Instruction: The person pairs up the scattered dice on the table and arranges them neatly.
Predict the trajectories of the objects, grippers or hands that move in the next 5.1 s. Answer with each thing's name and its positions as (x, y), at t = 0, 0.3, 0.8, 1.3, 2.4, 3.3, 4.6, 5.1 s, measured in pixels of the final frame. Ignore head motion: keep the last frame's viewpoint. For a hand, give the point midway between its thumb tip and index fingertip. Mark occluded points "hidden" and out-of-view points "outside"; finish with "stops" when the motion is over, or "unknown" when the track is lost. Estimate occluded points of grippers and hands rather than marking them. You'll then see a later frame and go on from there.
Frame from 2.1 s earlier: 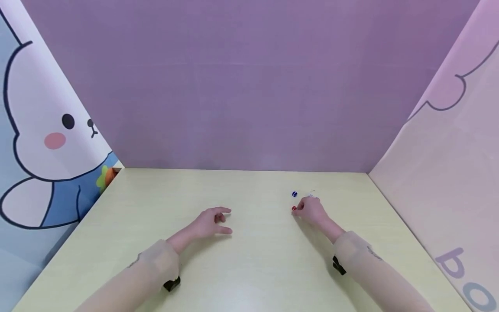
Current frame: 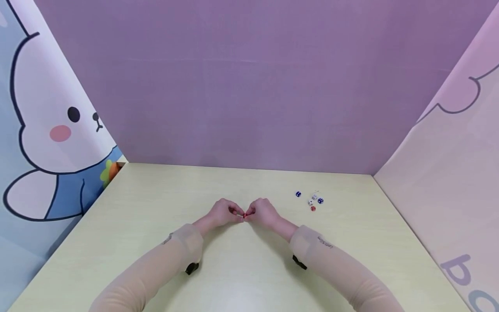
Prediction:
red die: (313, 208) (313, 208) (313, 208) hidden (311, 209) (284, 218) (249, 216) (248, 216)
right hand: (244, 218) (245, 218) (265, 211) (298, 204) (311, 211) (285, 220) (249, 218) (249, 217)

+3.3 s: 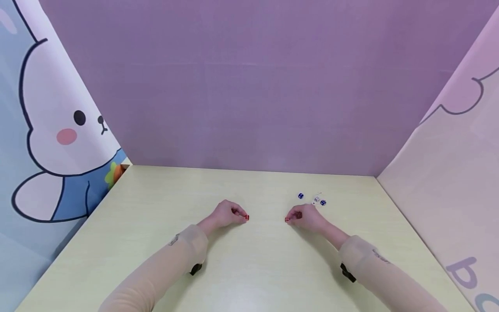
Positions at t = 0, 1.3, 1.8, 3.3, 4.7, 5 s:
red die: (287, 219) (251, 218) stops
blue die: (301, 196) (301, 196) (301, 196) (301, 196) (288, 202) (285, 208)
right hand: (287, 222) (252, 220) (252, 218) (301, 193) (289, 203) (285, 210)

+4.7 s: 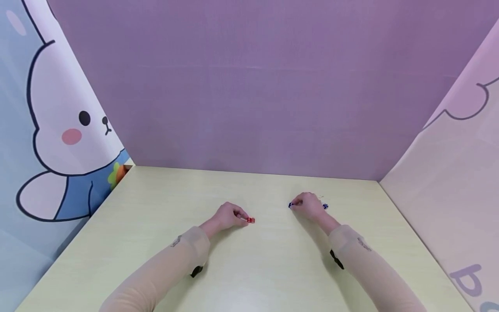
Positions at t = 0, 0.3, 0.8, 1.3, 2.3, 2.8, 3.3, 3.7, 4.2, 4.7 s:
blue die: (290, 205) (287, 211) (278, 225) (263, 232) (248, 231) stops
left hand: (246, 222) (246, 222) (244, 223) (242, 230) stops
right hand: (291, 206) (287, 213) (278, 226) (263, 233) (248, 233) (262, 223) (295, 210) (320, 208) (327, 208) (325, 209)

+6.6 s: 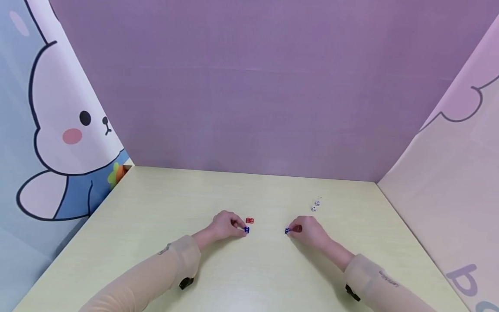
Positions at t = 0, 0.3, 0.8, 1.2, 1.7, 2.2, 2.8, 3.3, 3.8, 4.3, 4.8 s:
blue die: (287, 231) (278, 232) (258, 233) (253, 230) stops
right hand: (288, 233) (277, 234) (258, 235) (253, 232) (252, 231) (259, 228) (295, 208) (311, 206) (315, 207) (313, 209) (310, 213)

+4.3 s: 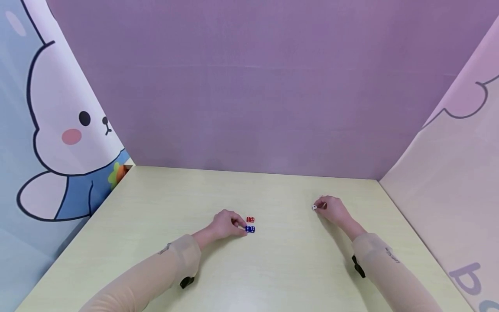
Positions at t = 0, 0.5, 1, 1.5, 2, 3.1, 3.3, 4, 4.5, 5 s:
white die: (314, 207) (310, 211) (304, 220) (294, 229) (281, 239) (251, 243) (248, 239) stops
left hand: (245, 231) (245, 232) (245, 232) (245, 232) (244, 232) (244, 245) stops
right hand: (314, 209) (311, 213) (304, 221) (295, 232) (281, 242) (250, 244) (248, 242) (256, 237) (286, 217) (312, 202)

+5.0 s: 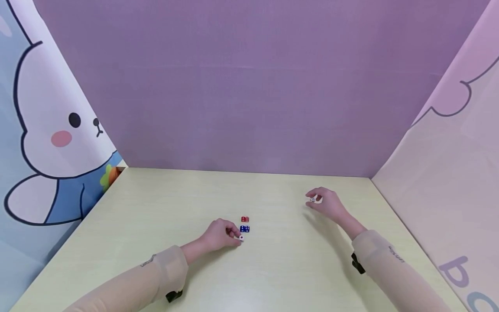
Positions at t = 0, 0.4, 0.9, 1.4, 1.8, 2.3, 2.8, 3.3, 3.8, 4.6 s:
white die: (312, 200) (312, 200) (312, 199) (310, 202) (307, 207) (302, 213) (296, 222) (288, 231) (276, 242) (253, 242)
right hand: (305, 200) (313, 200) (312, 201) (310, 203) (308, 208) (302, 216) (296, 224) (288, 234) (276, 244) (252, 245)

